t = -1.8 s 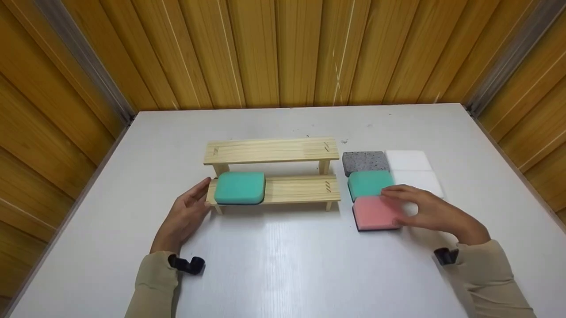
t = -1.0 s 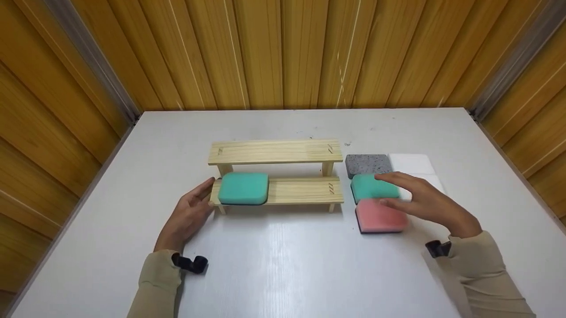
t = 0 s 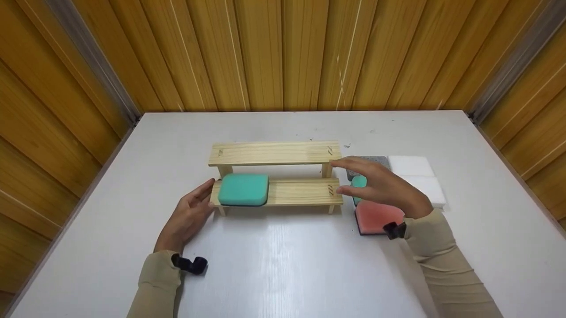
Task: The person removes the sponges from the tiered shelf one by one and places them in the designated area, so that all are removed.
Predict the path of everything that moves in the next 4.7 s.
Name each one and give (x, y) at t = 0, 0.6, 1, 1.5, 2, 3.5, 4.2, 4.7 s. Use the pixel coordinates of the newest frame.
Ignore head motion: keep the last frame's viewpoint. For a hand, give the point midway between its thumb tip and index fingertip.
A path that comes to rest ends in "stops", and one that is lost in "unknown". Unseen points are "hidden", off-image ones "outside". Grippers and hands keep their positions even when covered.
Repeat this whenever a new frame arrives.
right hand: (340, 183) (309, 183) (292, 184) (274, 187) (258, 190) (252, 196) (253, 199) (261, 200)

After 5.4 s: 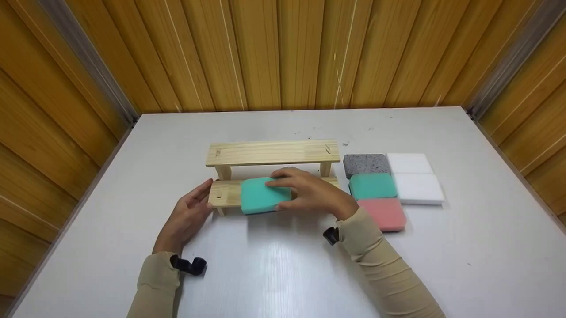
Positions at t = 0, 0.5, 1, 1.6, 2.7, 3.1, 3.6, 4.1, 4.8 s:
green sponge: (266, 194) (284, 194) (305, 193) (334, 192) (373, 192) (384, 193) (401, 197) (414, 202) (426, 205)
right hand: (276, 200) (295, 200) (316, 199) (342, 198) (385, 198) (397, 199) (414, 202) (425, 206) (437, 209)

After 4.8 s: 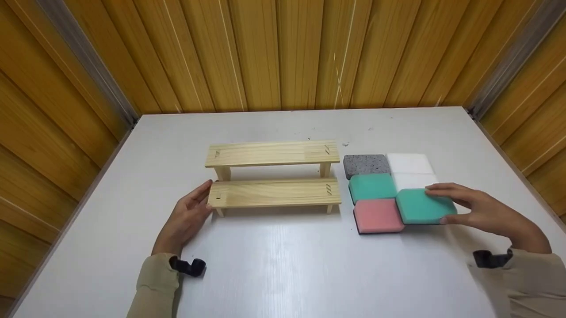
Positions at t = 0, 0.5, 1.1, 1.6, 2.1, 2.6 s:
green sponge: (426, 206) (431, 208) (436, 211) (436, 215) (432, 215) (431, 215)
right hand: (437, 210) (441, 212) (446, 215) (445, 218) (442, 219) (441, 219)

